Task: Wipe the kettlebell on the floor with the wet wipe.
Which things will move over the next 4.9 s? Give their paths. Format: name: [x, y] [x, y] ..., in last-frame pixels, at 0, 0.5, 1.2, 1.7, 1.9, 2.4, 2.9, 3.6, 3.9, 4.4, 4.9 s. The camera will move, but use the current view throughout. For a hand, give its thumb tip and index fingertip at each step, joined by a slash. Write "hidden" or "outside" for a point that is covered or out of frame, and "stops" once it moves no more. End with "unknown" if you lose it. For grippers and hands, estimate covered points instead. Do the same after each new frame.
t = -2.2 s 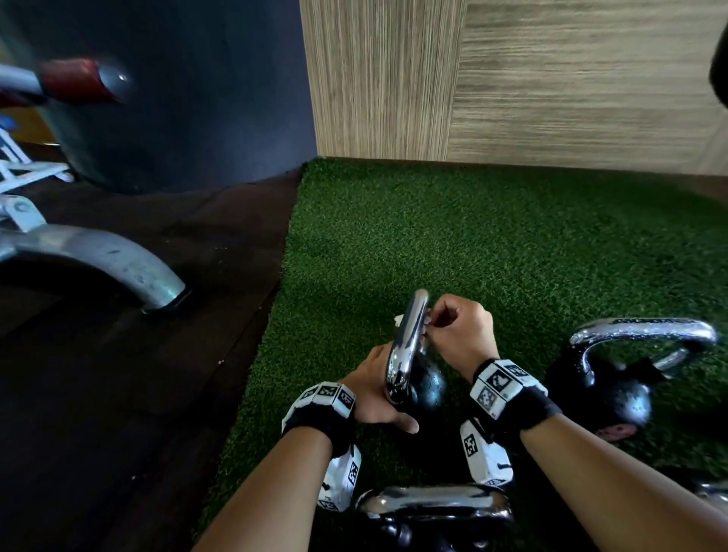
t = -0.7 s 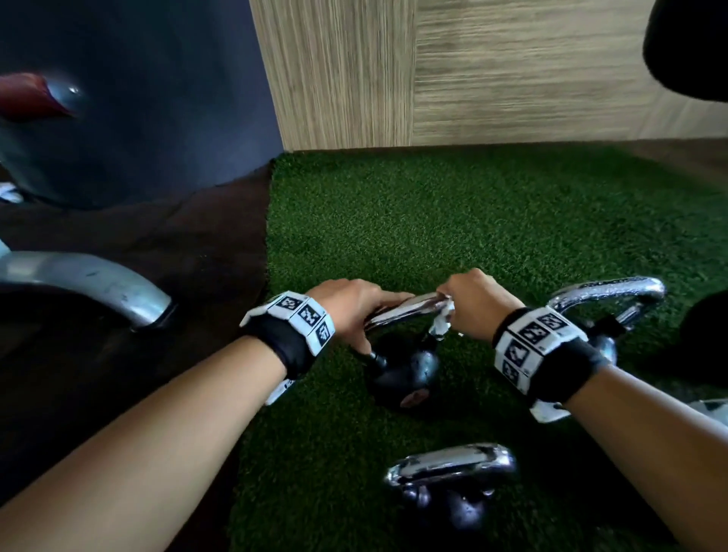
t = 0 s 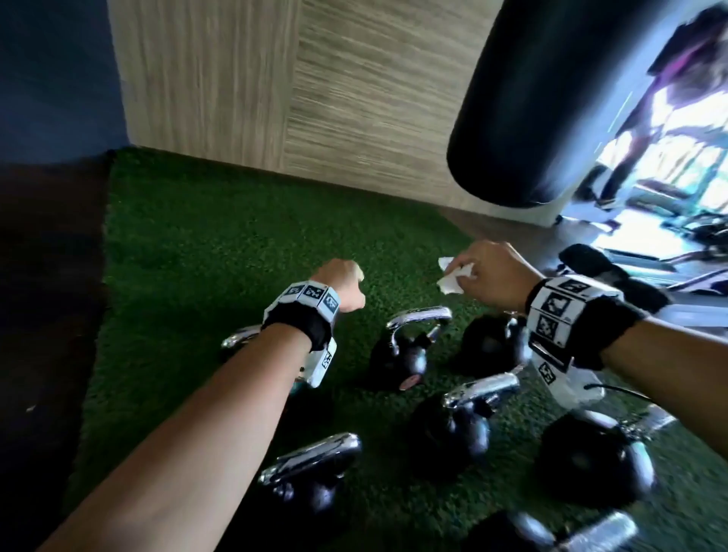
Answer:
white wet wipe: [453, 277] [485, 287] [430, 315] [440, 310] [453, 317] [449, 328] [450, 338] [449, 301] [434, 314] [427, 315] [386, 325]
left hand: [359, 303]/[360, 281] [360, 345]/[361, 321] [413, 368]/[380, 352] [410, 370]/[376, 342] [409, 367]/[378, 341] [414, 368]/[381, 341] [369, 328]/[375, 307] [446, 295]/[452, 291] [445, 305]/[431, 297] [429, 311]/[425, 301] [386, 321]/[381, 323]
right hand: [463, 279]/[449, 274] [489, 285]/[479, 280] [437, 307]/[426, 311] [449, 301]/[435, 303] [461, 312]/[451, 312] [447, 329]/[443, 323] [452, 331]/[446, 332] [453, 309]/[447, 277] [453, 318]/[442, 307] [435, 350]/[428, 341] [427, 347]/[430, 340]

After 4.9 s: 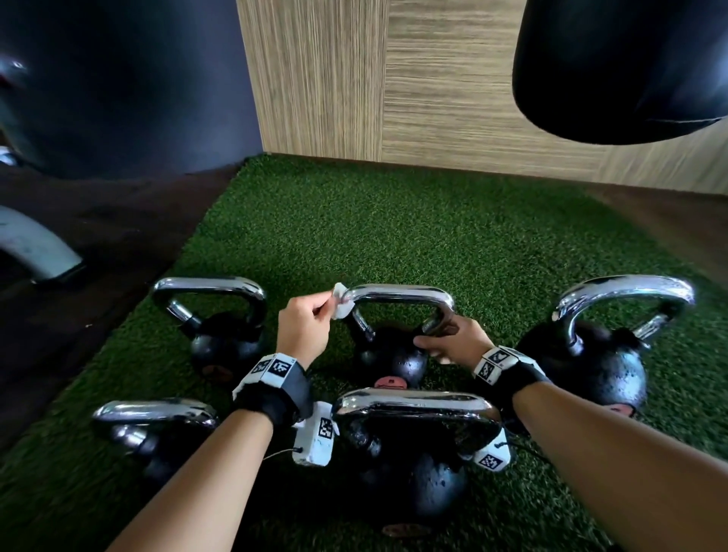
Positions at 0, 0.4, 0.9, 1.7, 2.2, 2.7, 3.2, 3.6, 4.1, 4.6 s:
white wet wipe: [341, 300] [350, 328] [364, 310] [396, 284] [405, 275] [397, 301] [388, 364] [375, 373] [377, 250] [403, 261]
small black kettlebell with chrome handle and red label: [392, 340] [392, 340] [393, 338] [397, 348] [394, 348] [394, 348] [406, 352] [399, 350] [396, 341] [396, 341]
left hand: [336, 295]/[339, 298] [343, 329]/[348, 323] [367, 306]/[357, 324] [394, 284]/[388, 280] [394, 288]/[398, 277] [391, 314]/[392, 307] [388, 369]/[387, 359] [370, 361]/[376, 348] [373, 249]/[368, 253] [382, 266]/[384, 274]
right hand: [414, 343]/[428, 336] [418, 349]/[421, 318] [450, 357]/[447, 360] [389, 347]/[392, 342] [396, 349]/[398, 346] [390, 351]/[404, 355] [400, 352]/[404, 350] [402, 335]/[406, 350] [389, 254]/[375, 239] [405, 266]/[403, 253]

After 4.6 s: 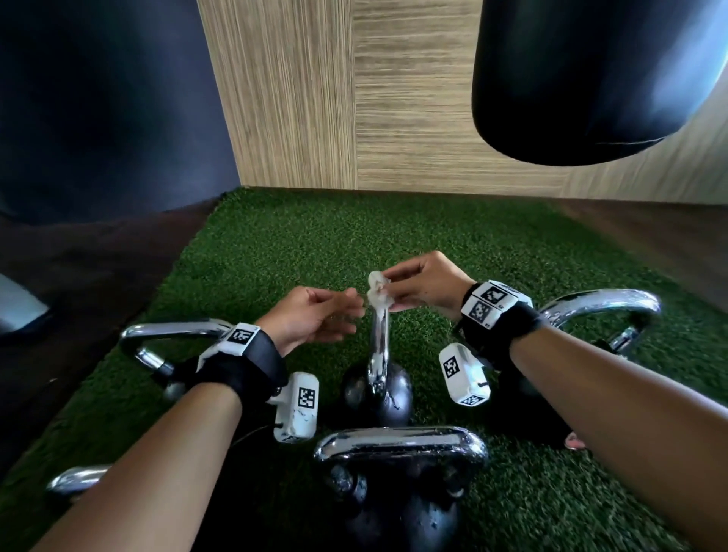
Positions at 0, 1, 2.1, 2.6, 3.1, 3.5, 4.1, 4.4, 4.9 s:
white wet wipe: [379, 290] [390, 335] [357, 322] [352, 351] [360, 367] [368, 355] [384, 354] [386, 341] [371, 318]
small black kettlebell with chrome handle and red label: [378, 373] [383, 372] [369, 367] [366, 371] [362, 376] [369, 376] [380, 382] stops
left hand: [357, 297]/[361, 305] [398, 427]/[391, 349] [387, 397]/[375, 362] [383, 397]/[395, 349] [376, 403]/[383, 384] [385, 415]/[386, 376] [384, 425]/[375, 365] [382, 425]/[369, 355] [382, 427]/[368, 353]
right hand: [381, 295]/[378, 283] [389, 334]/[386, 333] [362, 317]/[351, 305] [360, 354]/[363, 344] [364, 365]/[346, 357] [378, 365]/[359, 363] [376, 353]/[362, 346] [375, 338]/[374, 333] [383, 322]/[391, 320]

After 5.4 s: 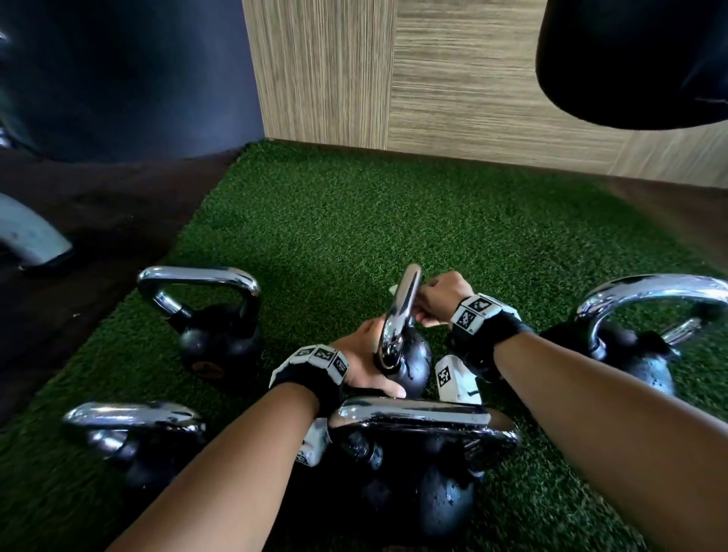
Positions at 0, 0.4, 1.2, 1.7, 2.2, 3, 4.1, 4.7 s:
white wet wipe: [396, 291] [418, 313] [457, 332] [493, 346] [469, 410] [454, 430] [491, 419] [513, 454]
left hand: [404, 396]/[397, 321] [392, 293]/[377, 312] [363, 299]/[392, 272] [334, 364]/[356, 322] [351, 510]/[339, 422] [406, 506]/[372, 425] [402, 502]/[362, 422] [400, 507]/[368, 424]
right hand: [408, 298]/[412, 307] [422, 293]/[426, 289] [451, 321]/[462, 312] [486, 341]/[485, 331] [464, 393]/[449, 363] [438, 407]/[463, 403] [527, 437]/[514, 447] [511, 449]/[515, 462]

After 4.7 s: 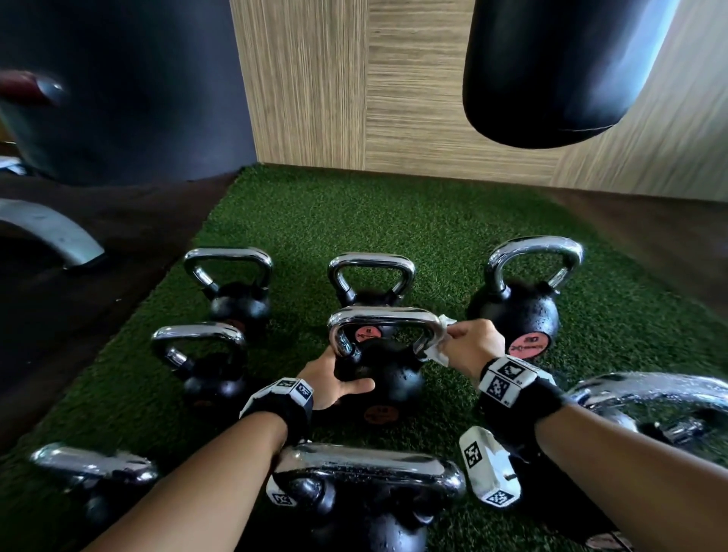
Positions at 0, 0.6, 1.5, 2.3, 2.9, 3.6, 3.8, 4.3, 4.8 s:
white wet wipe: [439, 340] [457, 313] [393, 280] [387, 306] [334, 310] [332, 356] [332, 355] [365, 317] [373, 305]
left hand: [373, 383]/[352, 345] [320, 318]/[333, 311] [386, 276]/[388, 269] [382, 315]/[385, 299] [329, 309]/[328, 303] [328, 354]/[331, 346] [339, 354]/[335, 352] [370, 318]/[360, 323] [377, 324]/[379, 324]
right hand: [437, 336]/[441, 346] [461, 316]/[461, 311] [395, 277]/[401, 275] [398, 360]/[412, 361] [398, 360]/[416, 363] [395, 362]/[408, 346] [401, 373]/[407, 350] [403, 390]/[401, 387] [373, 356]/[393, 354]

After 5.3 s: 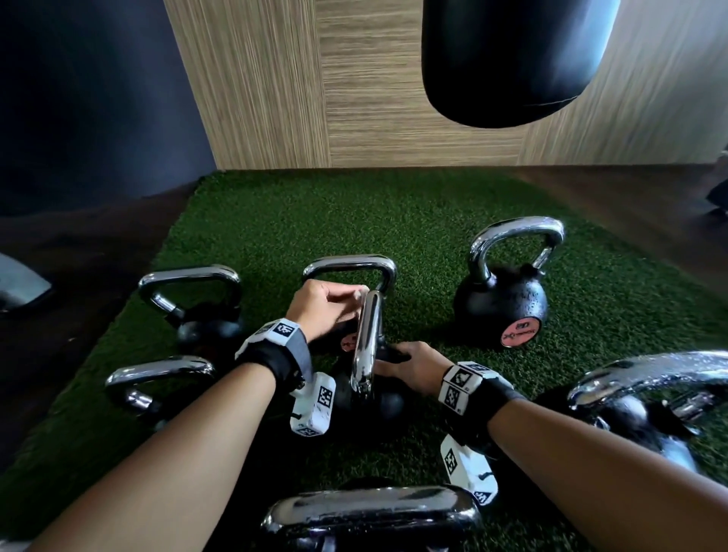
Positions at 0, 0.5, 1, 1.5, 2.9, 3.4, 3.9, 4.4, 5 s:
white wet wipe: [362, 296] [355, 324] [347, 366] [341, 389] [385, 328] [385, 305] [382, 292] [369, 316] [370, 358]
left hand: [360, 300]/[365, 290] [352, 331]/[351, 323] [339, 380]/[342, 365] [341, 383]/[346, 372] [372, 438]/[378, 361] [382, 426]/[375, 350] [382, 421]/[372, 354] [376, 406]/[375, 342] [372, 397]/[383, 372]
right hand: [365, 364]/[377, 364] [367, 362]/[375, 362] [367, 362]/[379, 364] [366, 365]/[375, 367] [387, 322]/[388, 318] [379, 301]/[383, 296] [381, 301]/[379, 290] [371, 324]/[374, 312] [364, 368]/[381, 353]

